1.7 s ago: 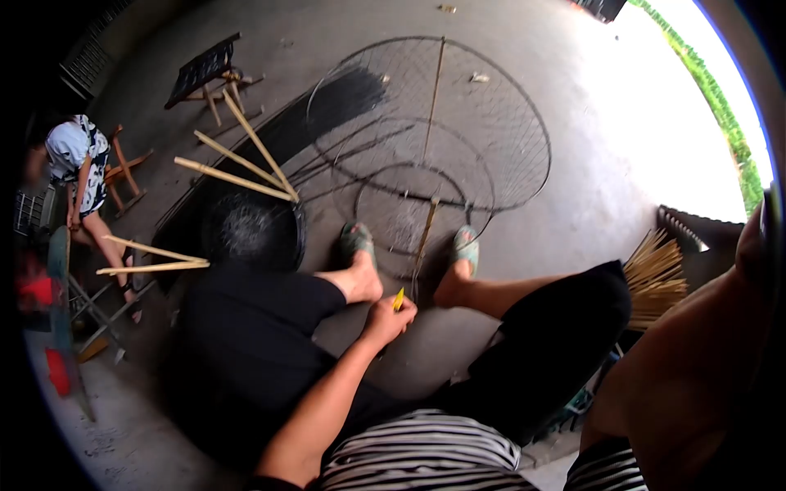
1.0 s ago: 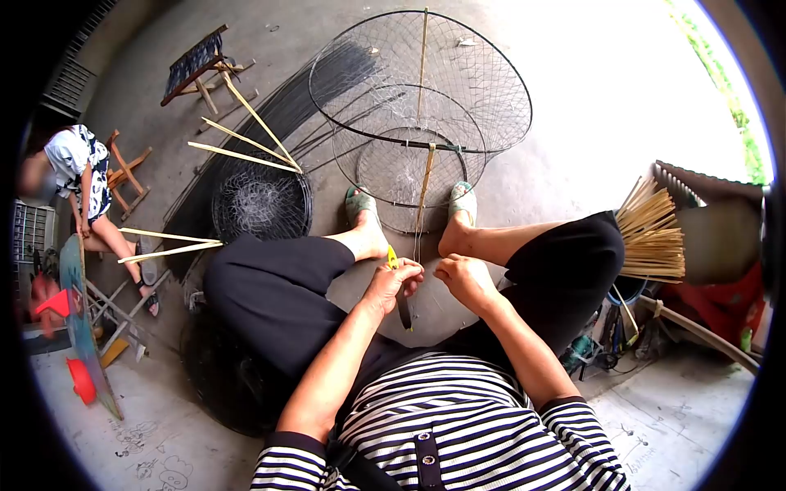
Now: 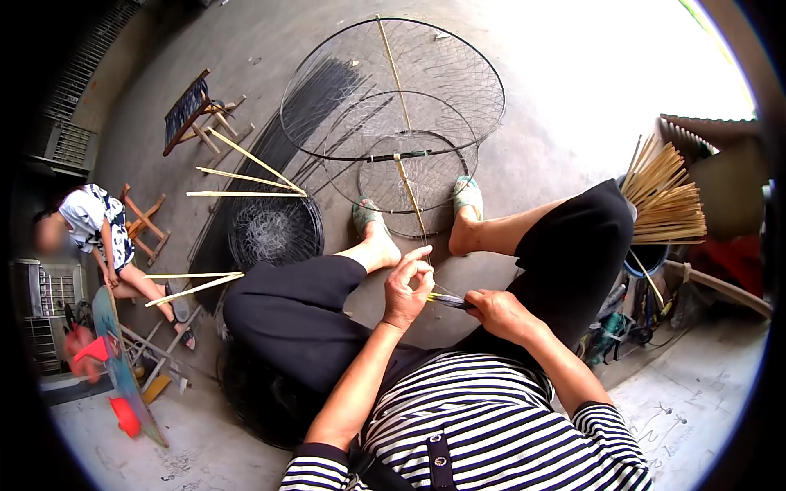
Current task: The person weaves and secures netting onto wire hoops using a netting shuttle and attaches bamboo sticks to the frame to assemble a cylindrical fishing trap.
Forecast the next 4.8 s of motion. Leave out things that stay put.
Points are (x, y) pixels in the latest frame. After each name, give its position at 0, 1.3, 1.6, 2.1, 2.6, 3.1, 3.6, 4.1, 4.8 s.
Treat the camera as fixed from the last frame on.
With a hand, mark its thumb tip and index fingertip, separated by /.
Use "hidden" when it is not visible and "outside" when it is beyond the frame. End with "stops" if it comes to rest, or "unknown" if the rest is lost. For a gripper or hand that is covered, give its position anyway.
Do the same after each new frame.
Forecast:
yellow netting shuttle with dark twine: (450, 300) (470, 236) (464, 220) (515, 285) (395, 236) (435, 270) (639, 346) (418, 234) (403, 231)
left hand: (428, 272)/(429, 272) (413, 291)/(419, 290) (407, 294)/(413, 292) (432, 249)/(438, 246) (426, 270)/(432, 268) (412, 257)/(416, 252) (421, 248)/(424, 244) (423, 265)/(425, 268) (413, 242)/(414, 238)
right hand: (471, 311)/(475, 306) (467, 253)/(458, 239) (457, 245)/(450, 243) (520, 311)/(513, 314) (411, 255)/(414, 242) (458, 262)/(452, 255) (571, 370)/(550, 367) (448, 232)/(438, 223) (404, 246)/(402, 231)

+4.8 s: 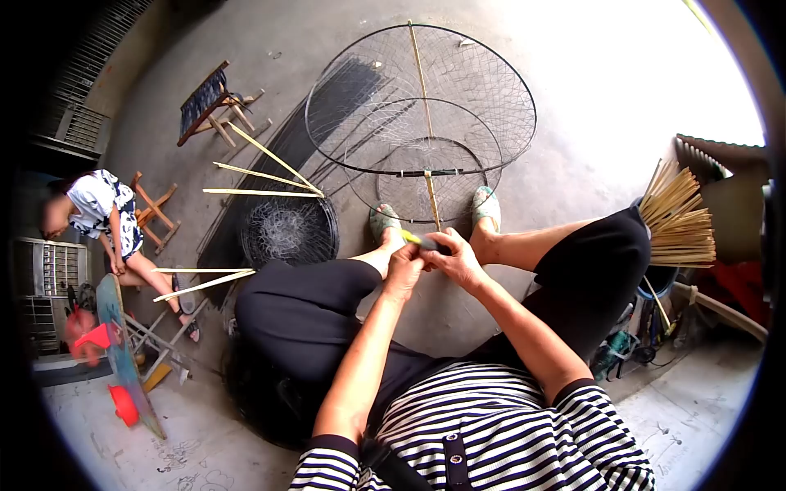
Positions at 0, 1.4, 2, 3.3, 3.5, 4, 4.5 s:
yellow netting shuttle with dark twine: (424, 242) (458, 228) (446, 248) (426, 234) (421, 231) (443, 229) (432, 228)
left hand: (432, 253)/(433, 249) (438, 276)/(444, 279) (442, 267)/(447, 249) (404, 230)/(423, 233) (429, 231)/(430, 235) (444, 233)/(439, 232) (437, 232)/(431, 232)
right hand: (424, 257)/(423, 241) (447, 246)/(457, 252) (452, 262)/(458, 258) (441, 239)/(445, 235) (443, 236)/(449, 233) (450, 238)/(454, 231) (437, 239)/(443, 231)

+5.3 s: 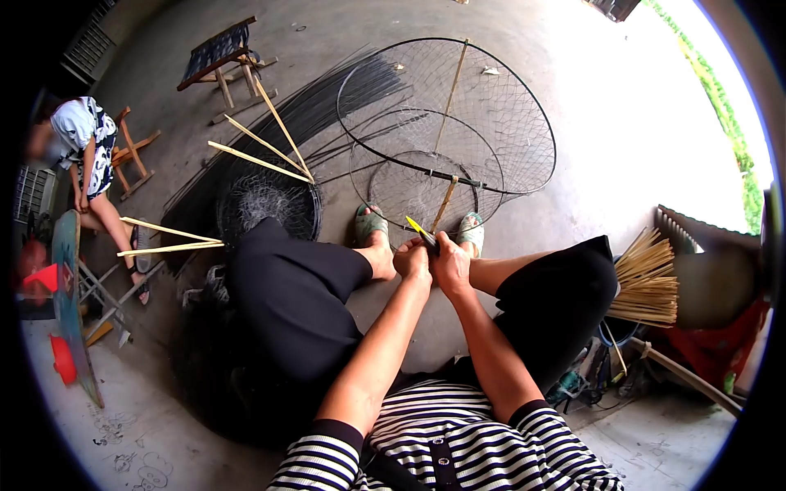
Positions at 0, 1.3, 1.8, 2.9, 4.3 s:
yellow netting shuttle with dark twine: (424, 234) (409, 270) (410, 300) (375, 303) (574, 379)
dark-bladed knife: hidden hidden (559, 319) (481, 300) hidden
left hand: (428, 241)/(423, 239) (413, 250)/(409, 244) (422, 272)/(421, 270) (381, 267)/(378, 272) (243, 299)/(261, 296)
right hand: (430, 247)/(438, 243) (599, 330)/(613, 315) (550, 336)/(557, 331) (489, 326)/(488, 307) (573, 405)/(583, 379)

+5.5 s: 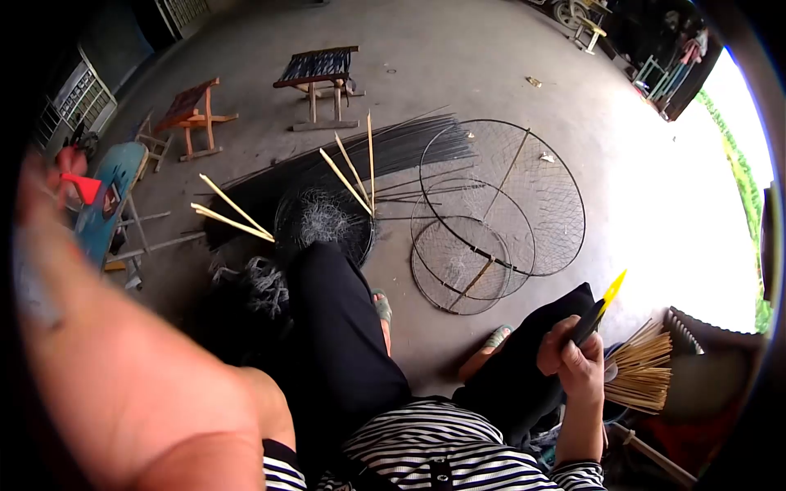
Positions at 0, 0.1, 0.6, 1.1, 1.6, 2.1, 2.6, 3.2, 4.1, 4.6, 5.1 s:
yellow netting shuttle with dark twine: (593, 314) (593, 311) (530, 326) (661, 303) (558, 234) (617, 287) (552, 304) (594, 368) (586, 238) (721, 355) (714, 388)
wire hoop net fishing trap: (494, 217) (494, 217) (494, 217) (494, 217) (508, 217) (501, 211) (466, 231) (496, 291) (473, 328) (479, 331) (479, 331)
right hand: (575, 343)/(556, 336) (567, 343)/(546, 330) (522, 345)/(525, 342) (661, 299)/(669, 284) (541, 246)/(540, 235) (600, 294)/(607, 287) (550, 294)/(546, 285) (583, 353)/(581, 348) (584, 252)/(587, 253) (717, 364)/(717, 342) (699, 385)/(702, 375)

